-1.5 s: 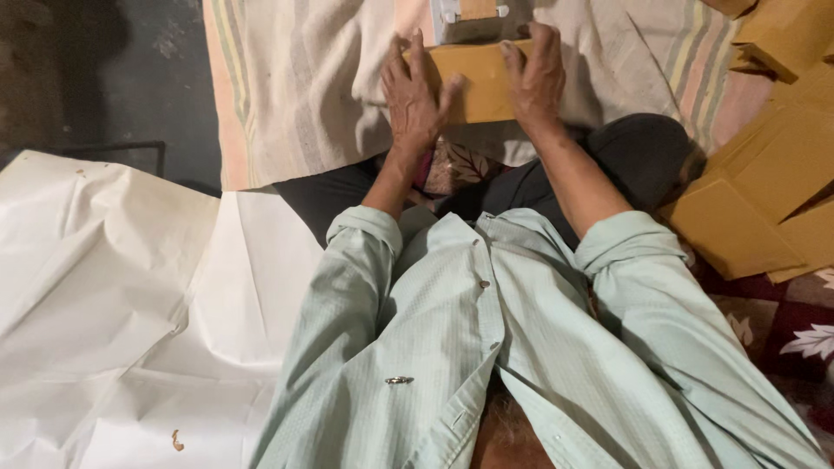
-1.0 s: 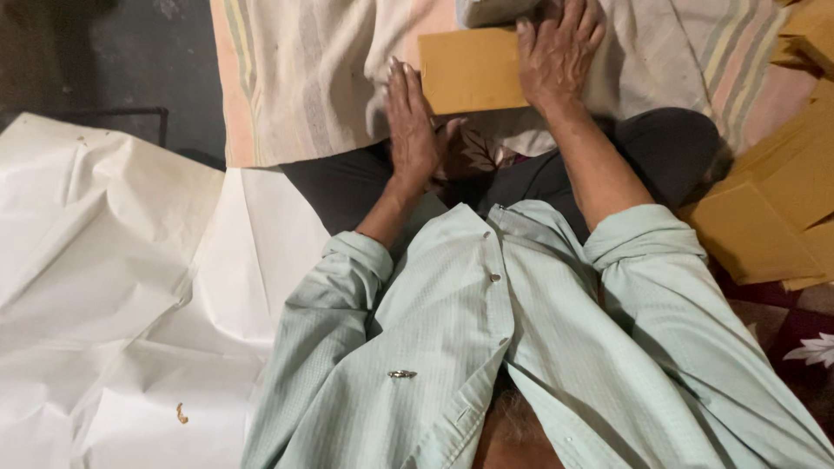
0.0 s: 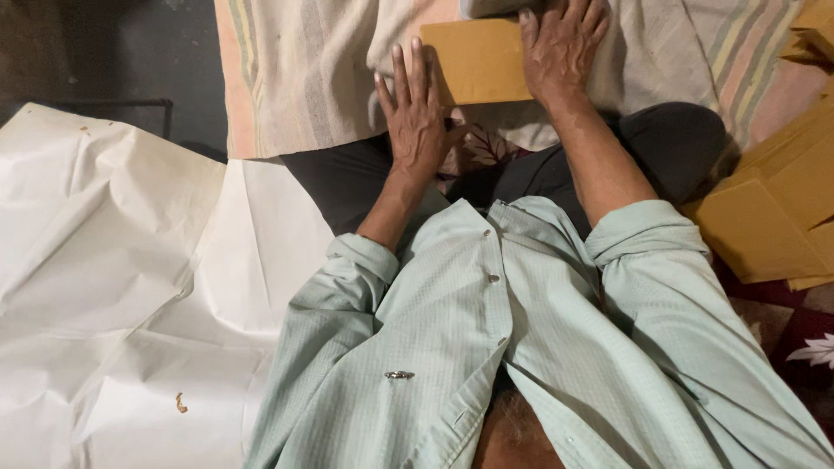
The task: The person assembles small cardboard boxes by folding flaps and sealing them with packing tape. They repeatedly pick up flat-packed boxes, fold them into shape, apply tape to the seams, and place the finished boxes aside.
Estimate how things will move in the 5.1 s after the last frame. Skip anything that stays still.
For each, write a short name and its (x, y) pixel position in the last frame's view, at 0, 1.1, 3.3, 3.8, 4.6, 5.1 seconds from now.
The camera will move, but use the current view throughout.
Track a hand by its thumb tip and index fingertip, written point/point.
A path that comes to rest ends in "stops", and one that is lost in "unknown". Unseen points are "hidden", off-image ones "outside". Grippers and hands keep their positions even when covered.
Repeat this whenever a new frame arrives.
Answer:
small brown cardboard box: hidden hidden outside outside (473, 64) (476, 73)
left hand: (467, 131)/(427, 55) (466, 108)/(403, 44) (469, 128)/(462, 125) (473, 105)/(474, 110) (401, 78)/(405, 71) (398, 88)/(385, 80)
right hand: (530, 16)/outside (509, 113)/(546, 18) outside outside (615, 51)/(598, 48) (571, 96)/(573, 87)

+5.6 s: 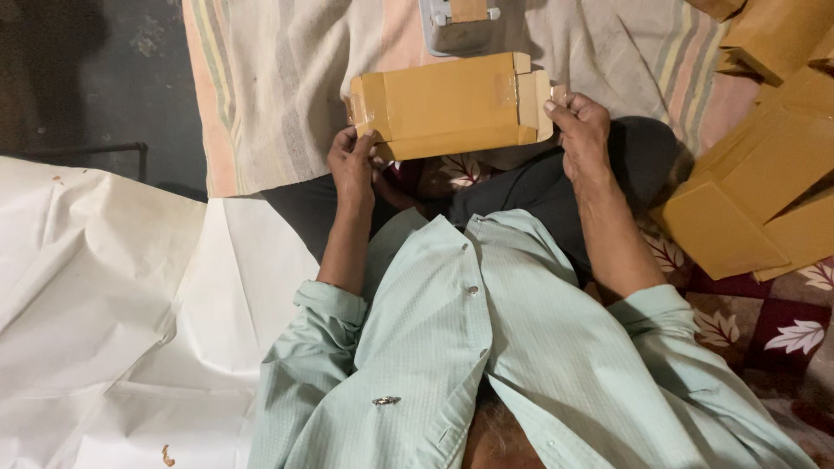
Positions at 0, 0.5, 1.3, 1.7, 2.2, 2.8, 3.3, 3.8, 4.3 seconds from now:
small brown cardboard box: (447, 106) (458, 105) (459, 100) (466, 115) (507, 123) (505, 141) (508, 160) (513, 166) (514, 173)
left hand: (369, 131)/(366, 130) (382, 140)/(385, 140) (451, 146)/(422, 89) (494, 136)/(464, 60) (492, 82)/(481, 11) (472, 54)/(494, 51) (491, 74)/(494, 79) (514, 93)/(516, 81) (518, 98)/(518, 78)
right hand: (550, 102)/(548, 96) (520, 131)/(528, 109) (538, 128)/(559, 118) (532, 125)/(536, 119) (568, 68)/(589, 24) (559, 75)/(548, 64) (596, 48)/(563, 31) (549, 65)/(543, 67) (554, 80)/(539, 83)

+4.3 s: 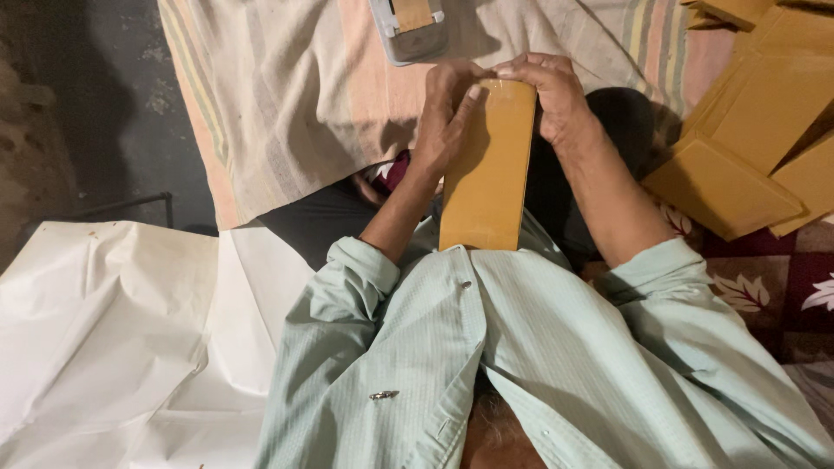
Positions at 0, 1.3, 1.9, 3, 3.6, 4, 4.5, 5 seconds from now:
small brown cardboard box: (489, 163) (440, 124) (443, 129) (452, 128) (442, 132) (440, 137) (448, 141) (443, 143)
strip of brown packing tape: hidden (408, 6) (416, 38) (431, 48) (429, 68) (428, 81) (439, 96) (435, 109)
left hand: (478, 89)/(476, 71) (425, 67)/(414, 54) (426, 72)/(414, 55) (419, 78)/(408, 57) (417, 90)/(405, 70) (426, 103)/(395, 56) (427, 118)/(433, 76) (418, 129)/(428, 80)
right hand: (511, 67)/(499, 72) outside (418, 48)/(423, 61) (428, 56)/(434, 65) (431, 68)/(438, 82) (428, 77)/(433, 94) (431, 104)/(438, 109) (473, 152)/(482, 159)

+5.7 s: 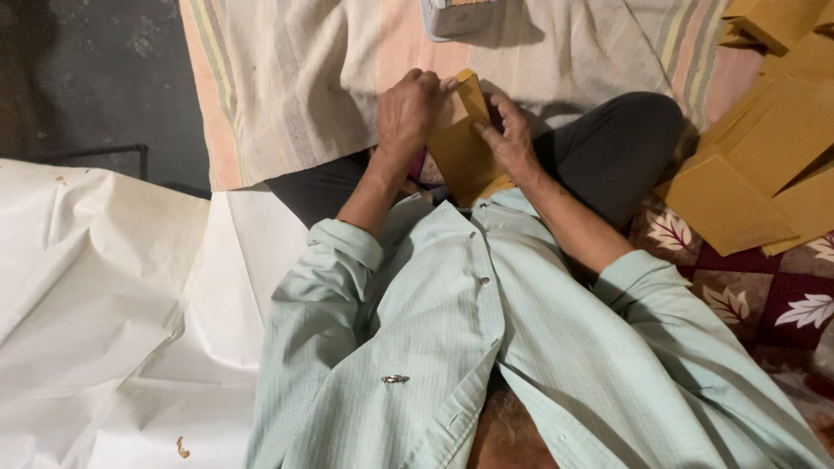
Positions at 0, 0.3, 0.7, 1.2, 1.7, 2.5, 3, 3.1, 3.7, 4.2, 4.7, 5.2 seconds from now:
small brown cardboard box: (467, 138) (464, 134) (461, 102) (466, 99) (470, 103) (460, 105) (465, 96) (467, 96) (463, 100) (467, 99) (461, 100) (458, 98)
left hand: (452, 85)/(435, 90) (454, 91)/(429, 86) (422, 81)/(395, 101) (413, 84)/(399, 106) (411, 90)/(396, 99) (524, 153)/(535, 52) (531, 143)/(537, 42) (530, 140)/(529, 36) (523, 147)/(533, 58) (527, 150)/(523, 38) (536, 137)/(522, 36) (529, 135)/(522, 40)
right hand: (475, 124)/(482, 98) (473, 113)/(473, 88) (521, 94)/(544, 70) (519, 105)/(524, 94) (530, 111)/(534, 87) (532, 109)/(526, 93) (557, 111)/(533, 98) (554, 107)/(534, 97) (528, 110)/(516, 95) (564, 86)/(552, 80) (526, 92)/(541, 72) (528, 77)/(515, 73)

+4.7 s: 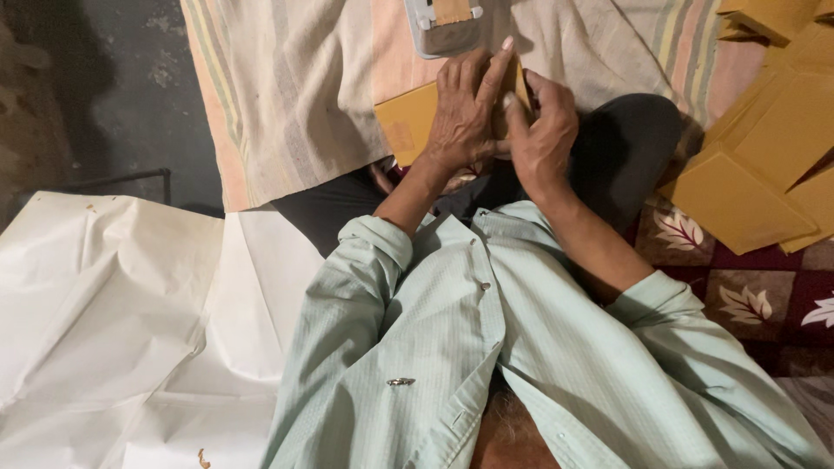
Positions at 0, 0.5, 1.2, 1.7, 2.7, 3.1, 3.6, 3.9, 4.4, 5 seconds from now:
small brown cardboard box: (452, 109) (450, 108) (459, 96) (457, 106) (457, 83) (456, 87) (460, 83) (455, 91) (458, 111) (453, 105)
left hand: (529, 139)/(503, 44) (522, 138)/(504, 47) (498, 149)/(469, 59) (449, 163)/(401, 91) (467, 121)/(415, 79) (454, 132)/(397, 85) (416, 97)/(390, 45) (426, 99)/(409, 53) (461, 124)/(457, 61) (462, 128)/(454, 53)
right hand: (515, 97)/(528, 76) (518, 82)/(505, 79) (512, 80)/(509, 52) (526, 102)/(523, 46) (490, 69)/(521, 18) (488, 76)/(519, 31) (467, 87)/(517, 28) (438, 130)/(484, 52) (457, 151)/(471, 68) (473, 135)/(469, 55)

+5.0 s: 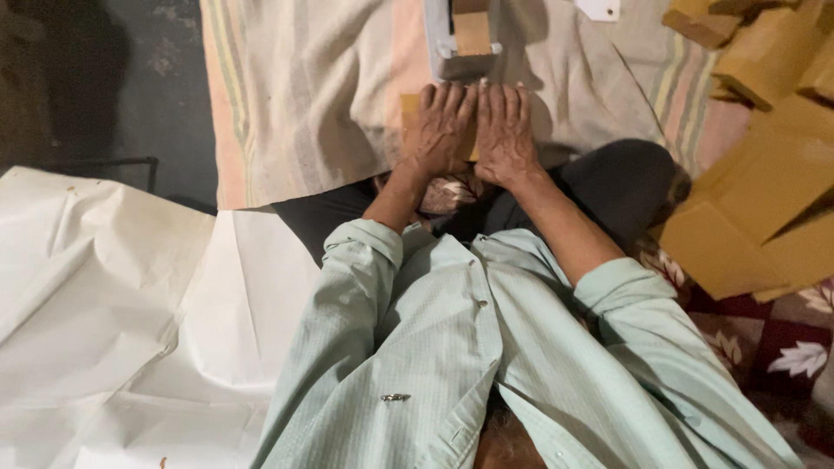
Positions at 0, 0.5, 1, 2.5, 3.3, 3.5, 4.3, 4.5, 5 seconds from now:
left hand: (472, 149)/(475, 78) (461, 156)/(466, 84) (457, 167)/(453, 87) (459, 132)/(455, 74) (455, 147)/(453, 76) (457, 151)/(453, 75) (457, 148)/(451, 74) (451, 136)/(451, 73) (454, 133)/(452, 71)
right hand: (481, 157)/(488, 82) (480, 162)/(480, 82) (477, 165)/(477, 90) (477, 155)/(475, 82) (473, 164)/(513, 88) (477, 159)/(505, 73) (481, 143)/(487, 77) (488, 139)/(492, 81) (488, 142)/(489, 80)

